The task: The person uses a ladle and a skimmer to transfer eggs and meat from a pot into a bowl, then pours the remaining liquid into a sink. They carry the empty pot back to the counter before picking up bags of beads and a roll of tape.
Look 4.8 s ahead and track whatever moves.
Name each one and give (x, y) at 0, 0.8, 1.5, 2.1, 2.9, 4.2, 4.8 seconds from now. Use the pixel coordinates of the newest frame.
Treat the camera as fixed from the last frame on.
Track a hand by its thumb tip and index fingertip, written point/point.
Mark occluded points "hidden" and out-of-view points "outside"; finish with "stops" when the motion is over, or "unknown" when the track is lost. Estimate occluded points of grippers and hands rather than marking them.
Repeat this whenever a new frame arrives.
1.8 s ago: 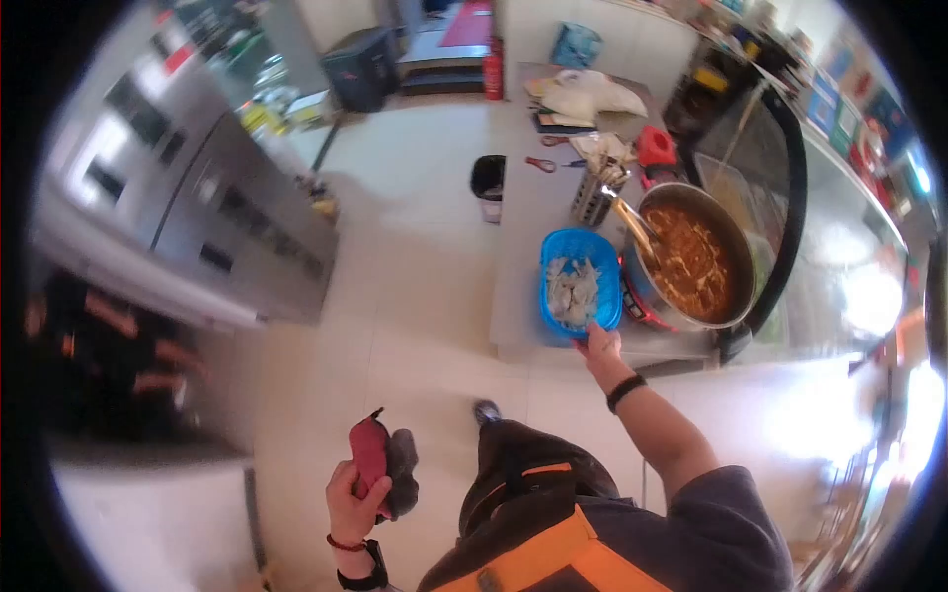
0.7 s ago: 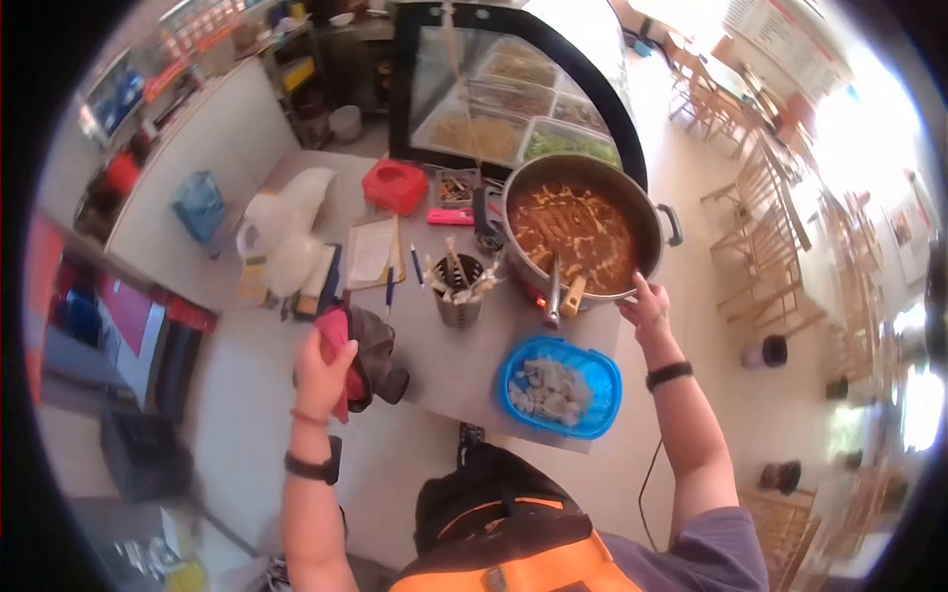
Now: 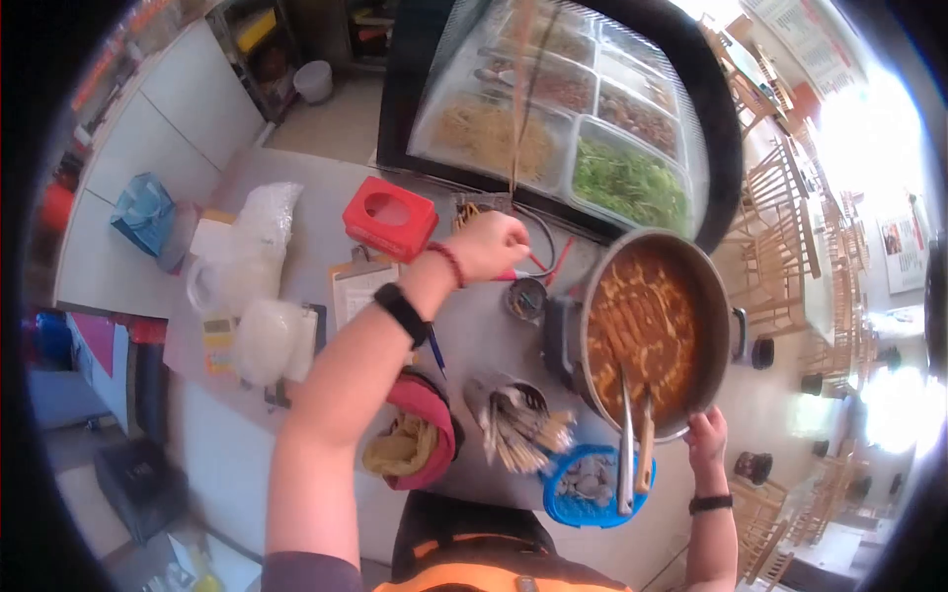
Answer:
ladle with wooden handle: (646, 437) (646, 437) (646, 437) (739, 375) (723, 392) (699, 430) (732, 437)
steel skimmer: (625, 437) (625, 437) (625, 437) (637, 437) (614, 436) (635, 418) (636, 385)
left hand: (524, 253)/(521, 247) (617, 260)/(606, 264) (594, 246)/(592, 254) (656, 459)/(651, 463) (633, 490)/(629, 488) (597, 486)/(610, 462) (611, 471)/(626, 440)
right hand: (695, 416)/(695, 409) (694, 414)/(697, 397) (680, 456)/(685, 459) (744, 443)/(752, 428) (740, 450)/(738, 434) (727, 476)/(711, 471) (758, 486)/(742, 482)

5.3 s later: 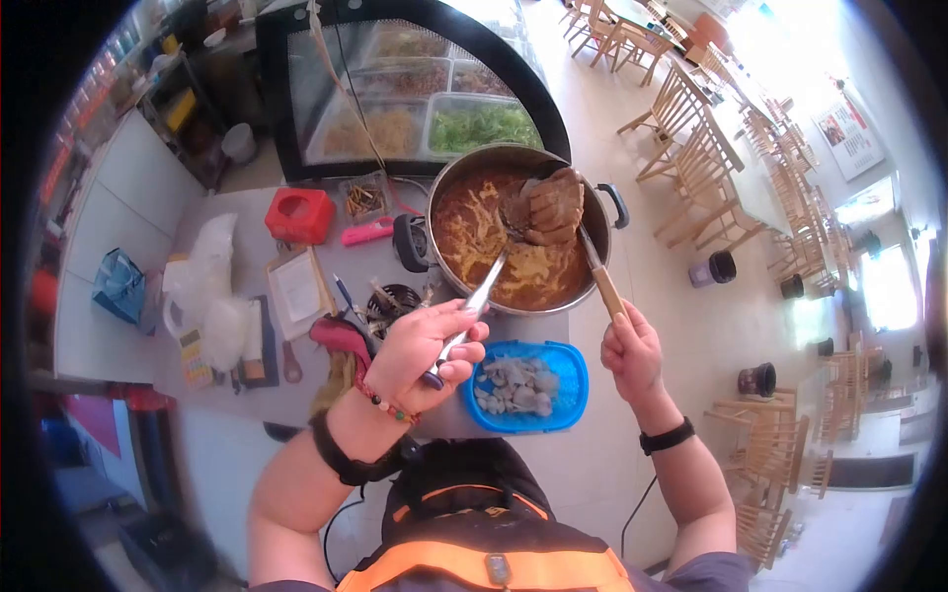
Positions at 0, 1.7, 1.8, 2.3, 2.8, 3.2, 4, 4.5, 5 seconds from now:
large pot with black handles: (517, 229) (517, 229) (517, 229) (517, 229) (517, 229) (517, 229) (522, 234) (584, 232) (404, 520)
ladle with wooden handle: (595, 263) (636, 270) (632, 265) (612, 266) (601, 275) (586, 259) (330, 440) stops
steel skimmer: (486, 284) (550, 316) (549, 316) (514, 319) (488, 306) (497, 302) (369, 503) stops
left hand: (469, 311)/(484, 311) (582, 371)/(590, 372) (570, 364)/(578, 374) (529, 388)/(539, 372) (485, 378)/(497, 361) (506, 349)/(509, 337) (425, 230)/(428, 236) (415, 262)/(419, 258) outside
right hand: (621, 314)/(608, 298) (672, 315)/(659, 309) (673, 311)/(661, 305) (646, 318)/(635, 307) (635, 326)/(624, 317) (623, 309)/(625, 292) (623, 200)/(615, 204) (727, 180)/(712, 172) (704, 330)/(689, 277)

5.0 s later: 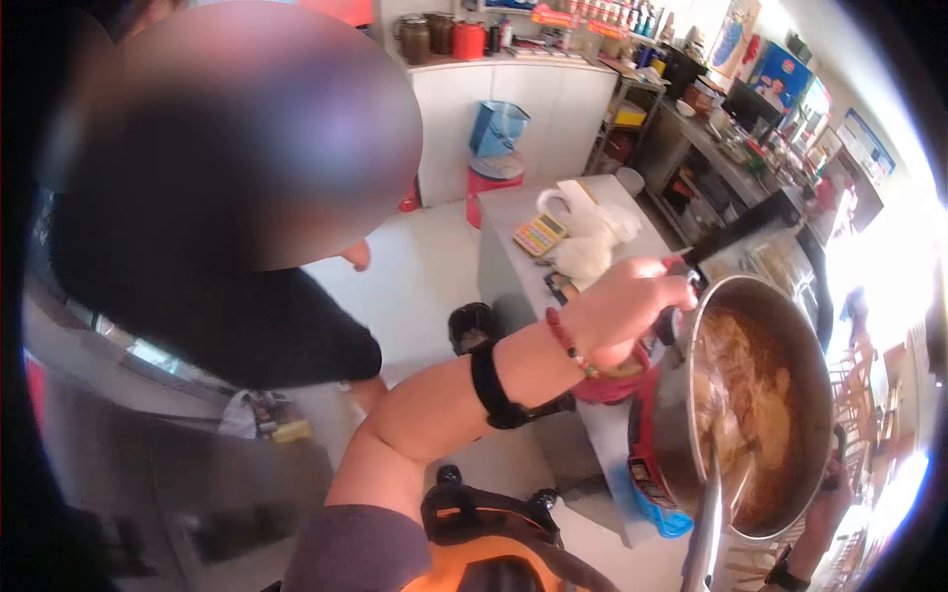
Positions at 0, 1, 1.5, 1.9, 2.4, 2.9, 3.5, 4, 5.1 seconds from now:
large pot with black handles: (748, 407) (356, 194) (334, 139) (317, 125) (307, 119) stops
left hand: (690, 295)/(692, 302) (264, 190)/(271, 185) (274, 142)/(278, 142) (268, 133)/(270, 134) (269, 124)/(270, 125) (271, 120)/(271, 120) (271, 120)/(271, 118) (274, 116)/(275, 113) (268, 121)/(266, 119)
right hand: (829, 466)/(834, 449) (455, 162)/(451, 166) (397, 108)/(396, 111) (361, 97)/(360, 99) (351, 98)/(349, 101) (350, 98)/(352, 100) (352, 103)/(351, 104) (354, 107)/(354, 108) (351, 97)/(349, 99)

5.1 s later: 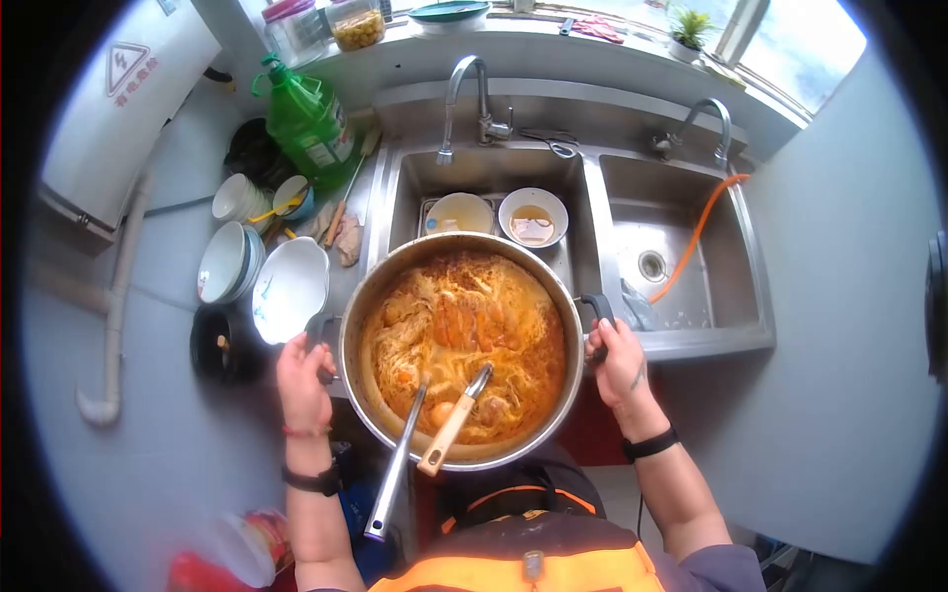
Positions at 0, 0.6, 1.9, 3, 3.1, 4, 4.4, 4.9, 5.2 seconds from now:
large pot with black handles: (461, 349) (457, 341) (460, 299) (457, 313) (457, 313) (510, 201) (413, 235) (448, 272) (464, 274)
left hand: (321, 348)/(315, 331) (312, 324)/(307, 309) (299, 269)/(297, 261) (316, 265)/(316, 257) (318, 263)/(317, 253) (318, 185)/(328, 177) (318, 245)/(332, 233) (354, 290)/(368, 278) (368, 304)/(378, 288)
right hand: (604, 323)/(597, 325) (590, 327)/(582, 332) (588, 308)/(585, 314) (597, 331)/(591, 336) (597, 330)/(592, 335) (724, 255)/(714, 266) (669, 265)/(657, 276) (664, 272)/(659, 279) (645, 278)/(640, 282)

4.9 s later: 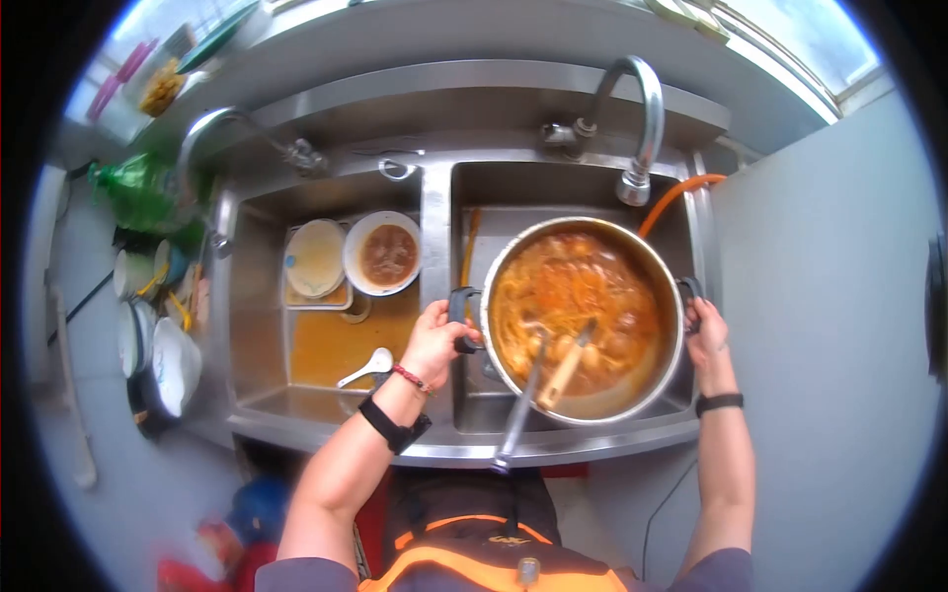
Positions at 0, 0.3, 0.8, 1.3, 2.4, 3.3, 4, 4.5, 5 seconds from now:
large pot with black handles: (581, 320) (569, 305) (579, 296) (537, 297) stops
ladle with wooden handle: (567, 364) (567, 364) (567, 364) (567, 364) (567, 364) (567, 364) (567, 364) (571, 338) (597, 328)
round white bowl with blue rim: (384, 253) (384, 253) (384, 253) (412, 248) (252, 272) (295, 271) (313, 255) (300, 263) (300, 263)
left hand: (465, 326)/(465, 305) (472, 330)/(462, 305) (492, 314)/(473, 302) (390, 270)/(392, 263) (229, 278)/(232, 257) (271, 292)/(276, 280) (264, 304)/(266, 302) (333, 347)/(343, 334) (167, 373)/(167, 380)
right hand: (696, 297)/(692, 301) (674, 285)/(670, 287) (679, 281)/(679, 284) (755, 402)/(775, 380) (322, 153)/(327, 133) (335, 286)/(341, 277) (331, 271)/(344, 280) (557, 345)/(565, 342) (595, 347)/(595, 346)

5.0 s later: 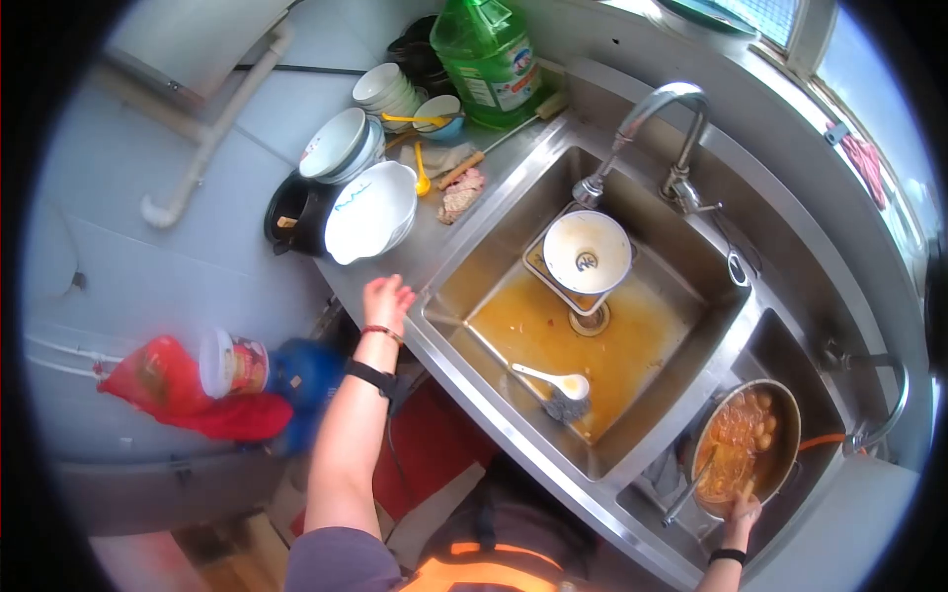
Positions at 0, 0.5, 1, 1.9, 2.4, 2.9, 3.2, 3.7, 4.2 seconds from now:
ladle with wooden handle: (749, 481) (744, 485) (744, 480) (742, 482) (741, 475) (740, 458) (733, 451) (716, 458) (732, 463)
large white scalloped bowl: (370, 213) (367, 211) (364, 215) (323, 126) (351, 132) (452, 206) (516, 305) (648, 393) (683, 399)
left hand: (397, 277)/(386, 277) (346, 248)/(353, 250) (348, 255)/(343, 249) (312, 157)/(311, 158) (318, 170)/(317, 158) (403, 243)/(415, 228) (456, 336)/(477, 302) (607, 424)/(609, 376) (649, 426)/(652, 382)
right hand: (737, 493)/(736, 491) (736, 496)/(734, 499) (734, 491)/(730, 489) (734, 492)/(728, 494) (734, 483)/(728, 488) (728, 468)/(726, 470) (726, 465)/(723, 465) (708, 478)/(703, 477) (726, 490)/(723, 483)

